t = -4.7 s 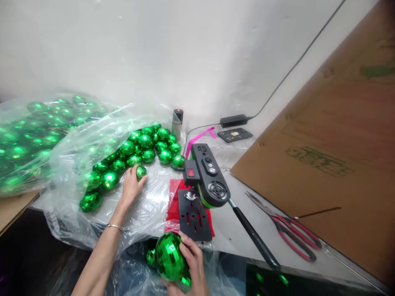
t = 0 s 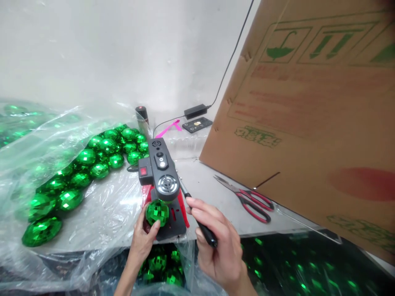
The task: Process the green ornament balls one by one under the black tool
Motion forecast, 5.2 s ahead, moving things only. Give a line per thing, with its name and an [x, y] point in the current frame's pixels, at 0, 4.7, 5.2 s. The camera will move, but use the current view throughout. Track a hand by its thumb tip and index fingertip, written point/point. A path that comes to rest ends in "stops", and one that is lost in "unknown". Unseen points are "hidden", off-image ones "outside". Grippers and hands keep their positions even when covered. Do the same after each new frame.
green faceted ornament ball: [70, 200] hidden [62, 201]
left hand: [157, 217]/[149, 203] [85, 195]/[80, 187] [83, 198]/[76, 188]

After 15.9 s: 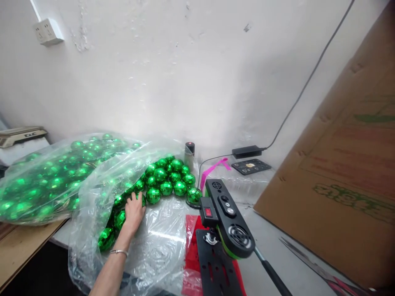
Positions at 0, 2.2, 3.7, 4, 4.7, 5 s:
green faceted ornament ball: [138, 201] [216, 267] [220, 270] stops
black-handled press lever: [276, 279] outside hidden outside outside outside
left hand: [144, 204]/[142, 193] [221, 281]/[208, 246] [223, 287]/[212, 249] [223, 287]/[212, 248] [226, 285]/[213, 248] [226, 282]/[212, 247]

